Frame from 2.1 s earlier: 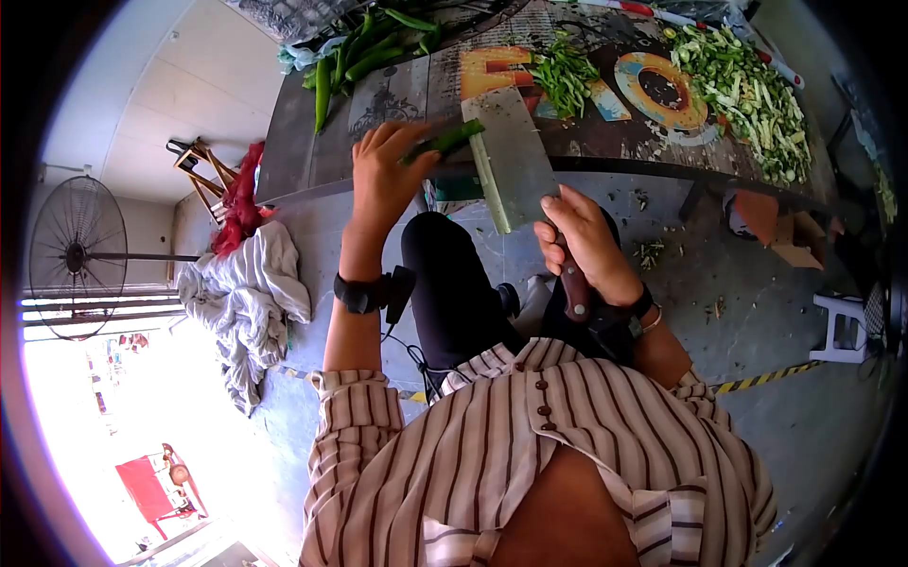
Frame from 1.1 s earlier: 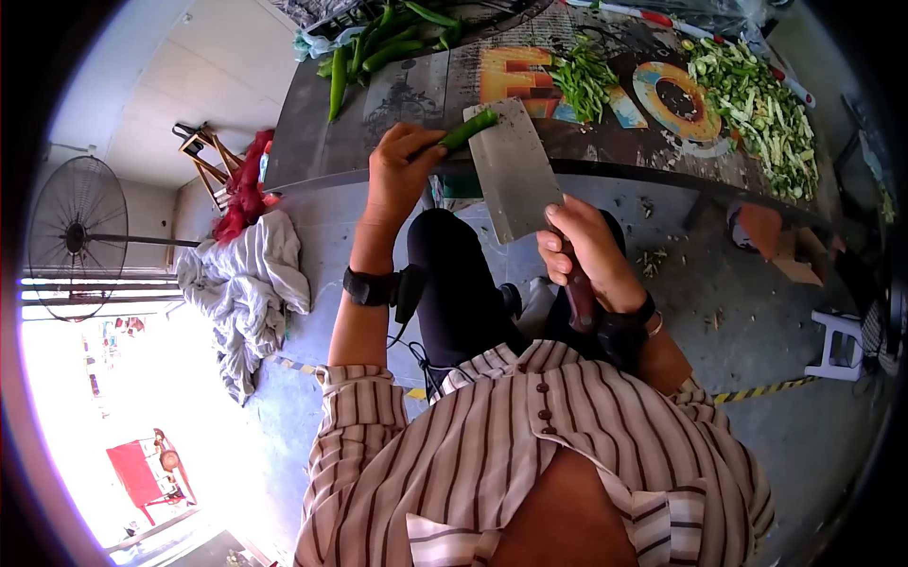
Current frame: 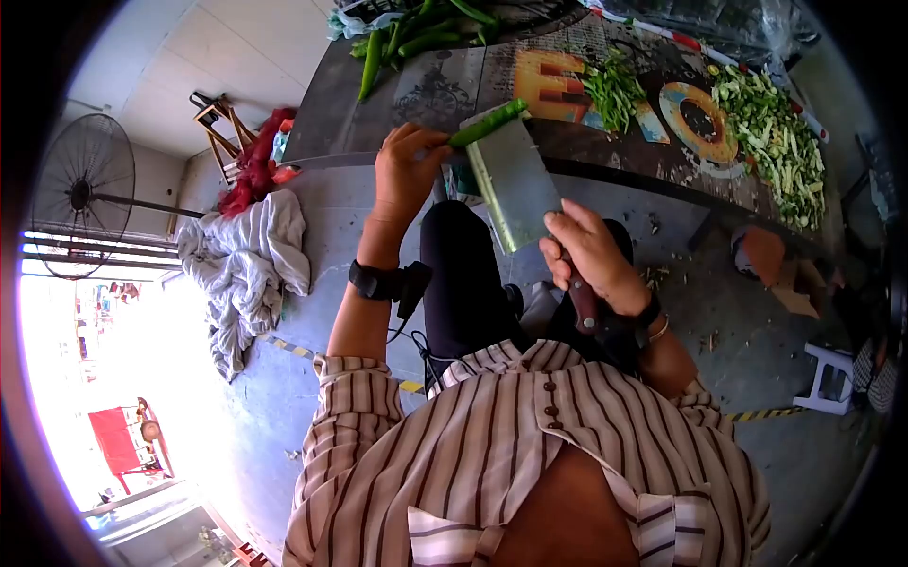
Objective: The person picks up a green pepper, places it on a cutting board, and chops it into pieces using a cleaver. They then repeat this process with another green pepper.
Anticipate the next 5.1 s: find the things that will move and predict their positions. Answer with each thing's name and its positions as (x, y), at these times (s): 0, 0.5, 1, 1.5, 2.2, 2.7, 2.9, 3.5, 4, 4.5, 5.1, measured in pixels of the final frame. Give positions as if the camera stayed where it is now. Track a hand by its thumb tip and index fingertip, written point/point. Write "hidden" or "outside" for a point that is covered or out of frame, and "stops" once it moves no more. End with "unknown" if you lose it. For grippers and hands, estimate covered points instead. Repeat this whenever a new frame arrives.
cleaver with wooden handle: (516, 186) (511, 181) (492, 188) (499, 193) (622, 170) (614, 168) (607, 172) (609, 175) (607, 171) (584, 99) (542, 99)
long green pepper: (480, 128) (478, 123) (473, 124) (478, 119) (489, 112) (497, 116) (498, 116) (511, 121) (506, 123) stops
left hand: (446, 150)/(443, 138) (443, 152)/(443, 139) (434, 149)/(433, 144) (455, 135)/(456, 120) (485, 123)/(485, 101) (509, 124)/(515, 102) (515, 123)/(522, 102) (527, 127)/(534, 110) (532, 132)/(539, 115) (534, 141)/(536, 129) (534, 143)/(538, 131)
right hand: (547, 214)/(553, 226) (543, 206)/(549, 220) (524, 212)/(532, 224) (526, 211)/(529, 225) (641, 207)/(637, 215) (634, 207)/(630, 215) (627, 211)/(624, 219) (625, 213)/(627, 229) (627, 207)/(629, 220) (621, 145)/(631, 159) (587, 133)/(610, 133)

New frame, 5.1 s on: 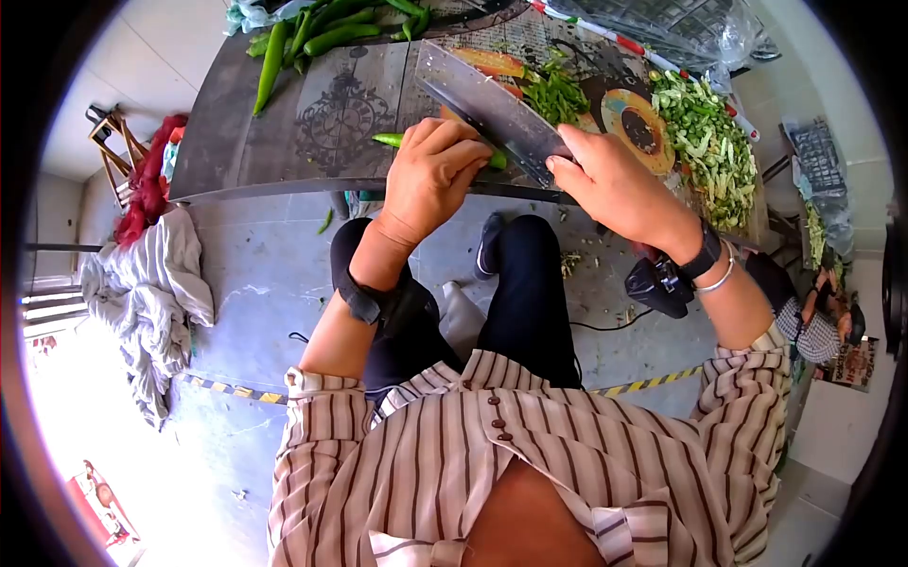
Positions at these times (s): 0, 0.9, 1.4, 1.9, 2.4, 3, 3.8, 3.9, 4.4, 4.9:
cleaver with wooden handle: (499, 118) (488, 87) (488, 122) (475, 119) (486, 108) (478, 116) (497, 115) (492, 129) (464, 111) (481, 123)
right hand: (552, 163)/(573, 162) (531, 132)/(552, 138) (545, 167)/(564, 164) (536, 167)/(552, 157) (549, 154)/(566, 156) (534, 162)/(554, 158) (544, 154)/(561, 161) (540, 165)/(557, 166) (510, 150)/(525, 153) (531, 157)/(553, 164)

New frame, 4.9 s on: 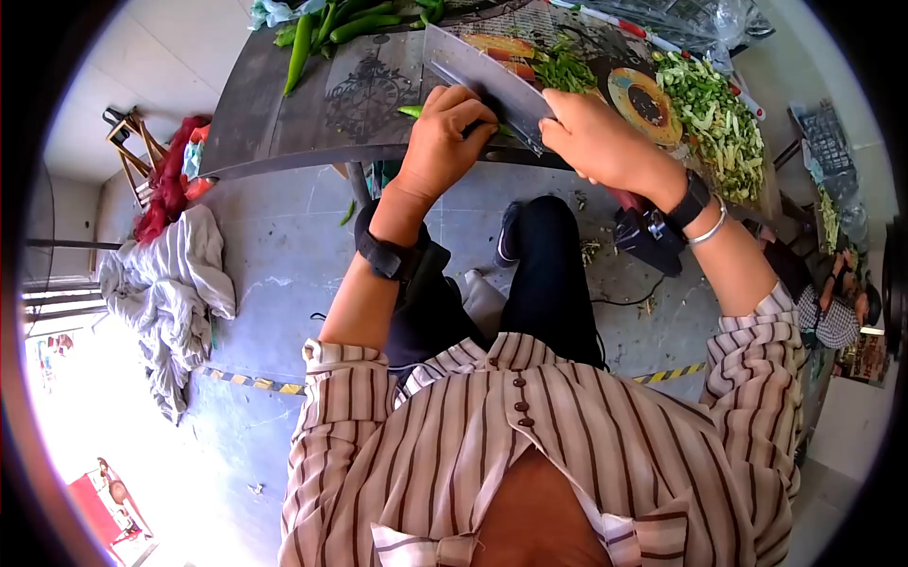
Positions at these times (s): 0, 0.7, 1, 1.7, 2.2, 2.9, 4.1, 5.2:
cleaver with wooden handle: (492, 91) (497, 94) (479, 65) (495, 94) (481, 62) (467, 80) (474, 91) (444, 74)
long green pepper: (457, 120) (485, 121) (485, 121) (487, 123) (483, 120) (485, 124) (474, 121) (473, 122)
left hand: (490, 128)/(492, 120) (468, 129)/(471, 117) (470, 125)/(473, 114) (472, 124)/(474, 111) (470, 125)/(474, 112) (472, 124)/(476, 115) (457, 123)/(457, 115) (456, 123)/(457, 115)
right hand: (540, 120)/(561, 126) (539, 122)/(555, 128) (519, 95)/(532, 99) (546, 122)/(562, 125) (523, 88)/(534, 92) (519, 115)/(528, 119) (527, 114)/(540, 121) (497, 108)/(510, 105)

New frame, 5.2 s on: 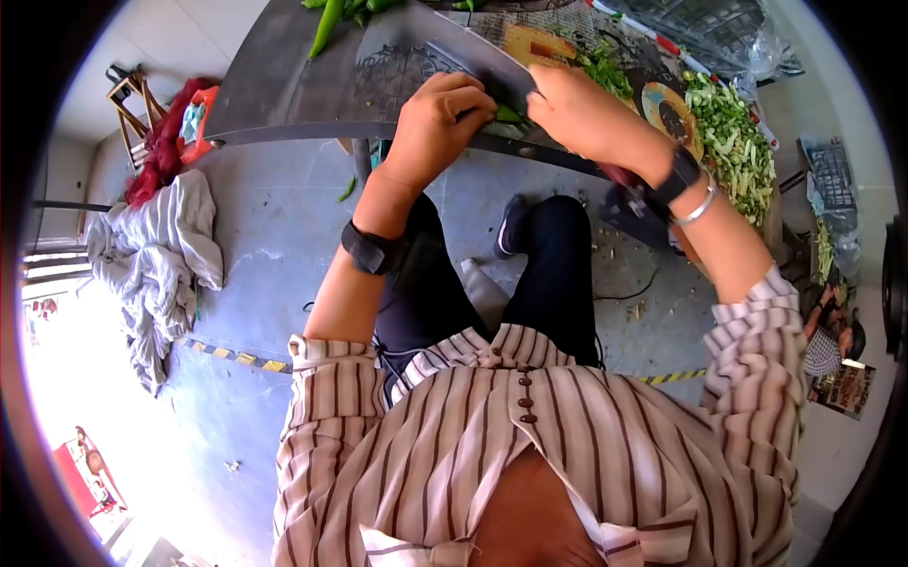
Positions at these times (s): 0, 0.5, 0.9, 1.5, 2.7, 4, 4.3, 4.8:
cleaver with wooden handle: (481, 60) (502, 76) (496, 75) (500, 56) (485, 59) (463, 68) (468, 41) (474, 72)
long green pepper: (504, 113) (502, 112) (502, 114) (496, 107) (485, 107) stops
left hand: (486, 113)/(488, 104) (485, 112)/(486, 103) (483, 113)/(485, 104) (477, 108)/(480, 98) (464, 112)/(467, 103) (459, 111)/(462, 102) stops
right hand: (532, 103)/(545, 102) (557, 111)/(572, 114) (552, 108)/(566, 115) (557, 96)/(570, 104) (542, 92)/(564, 96) (520, 104)/(542, 107) (514, 77)/(530, 85) (529, 108)/(550, 109)

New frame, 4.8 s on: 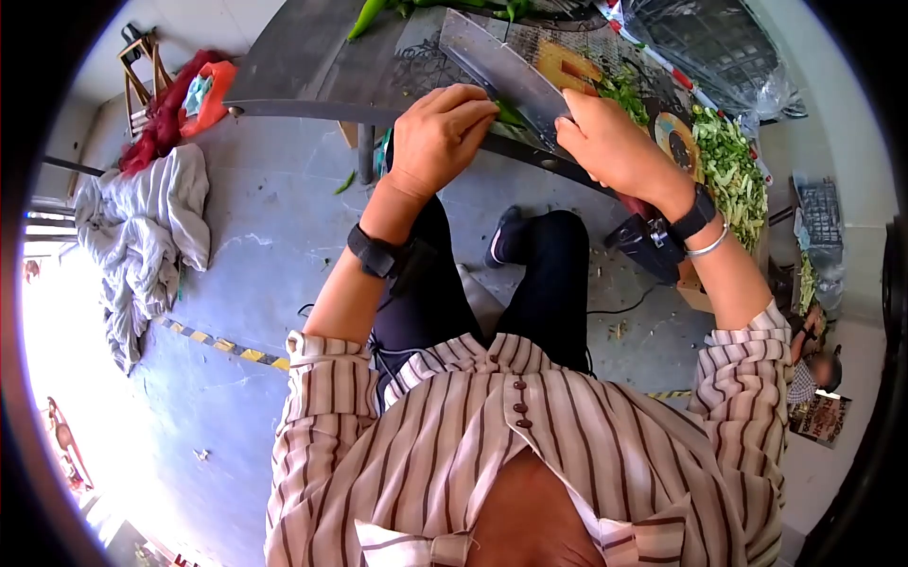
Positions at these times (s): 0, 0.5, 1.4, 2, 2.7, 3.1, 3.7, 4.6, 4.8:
cleaver with wooden handle: (511, 81) (478, 53) (489, 52) (494, 79) (482, 72) (458, 58) (479, 74) (521, 117) (589, 107)
long green pepper: (508, 115) (504, 114) (499, 113) (493, 112) (488, 109) (488, 109) (487, 113) hidden hidden
left hand: (489, 115)/(491, 107) (483, 110)/(481, 104) (481, 112)/(479, 104) (467, 106)/(467, 100) (468, 105)/(467, 99) (466, 104)/(465, 99) (468, 105)/(467, 100) (435, 67)/(440, 67) (447, 82)/(450, 79)
right hand: (560, 123)/(577, 127) (526, 86)/(543, 90) (536, 89)/(551, 97) (540, 116)/(560, 121) (537, 108)/(556, 108) (509, 88)/(520, 85) (534, 109)/(554, 112) (553, 154)/(558, 165) (608, 143)/(608, 154)

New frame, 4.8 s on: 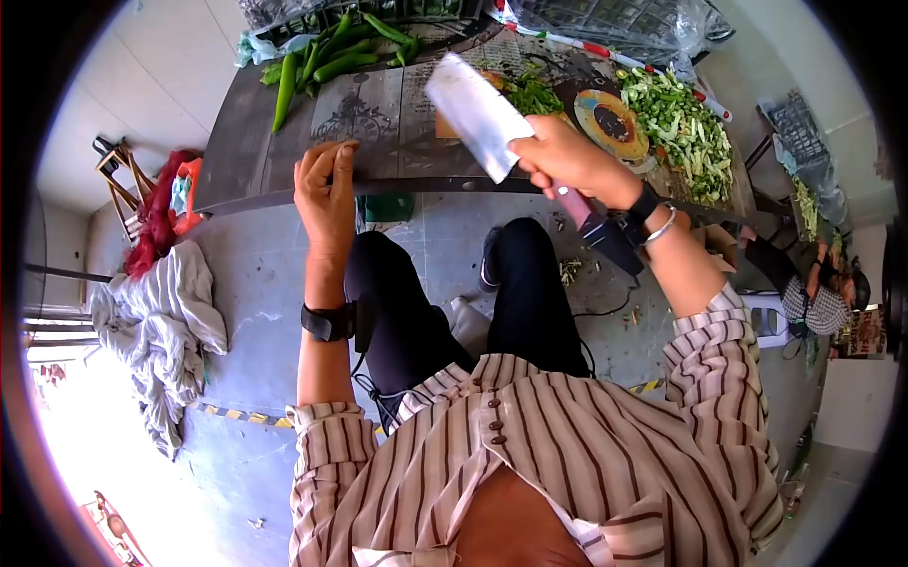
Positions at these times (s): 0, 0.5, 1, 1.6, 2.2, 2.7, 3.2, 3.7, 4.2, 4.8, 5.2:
cleaver with wooden handle: (482, 120) (614, 144) (626, 135) (645, 145) (629, 170) (610, 163) (606, 159) (566, 144) (559, 142) stops
short green pepper: hidden hidden hidden hidden hidden (392, 83) (465, 107) (495, 95) (498, 77) (520, 68) (531, 80)
pile of sliced green pepper: (533, 96) (533, 96) (533, 96) (533, 96) (533, 96) (533, 96) (533, 96) (536, 110) (543, 110) stops
left hand: (348, 149)/(353, 144) (463, 153)/(467, 111) (495, 171)/(502, 134) (363, 111)/(361, 80) (325, 73)/(332, 60) (396, 58)/(384, 47) (474, 101)/(456, 81) (508, 103)/(494, 88) (500, 83)/(492, 63) (507, 70)/(512, 59) (517, 86)/(522, 73)
right hand: (512, 147)/(518, 157) (629, 171)/(628, 178) (640, 188)/(639, 192) (636, 215)/(636, 219) (623, 241)/(623, 241) (614, 231)/(607, 238) (611, 217)/(600, 225) (567, 198)/(565, 211) (561, 199)/(558, 211) stops

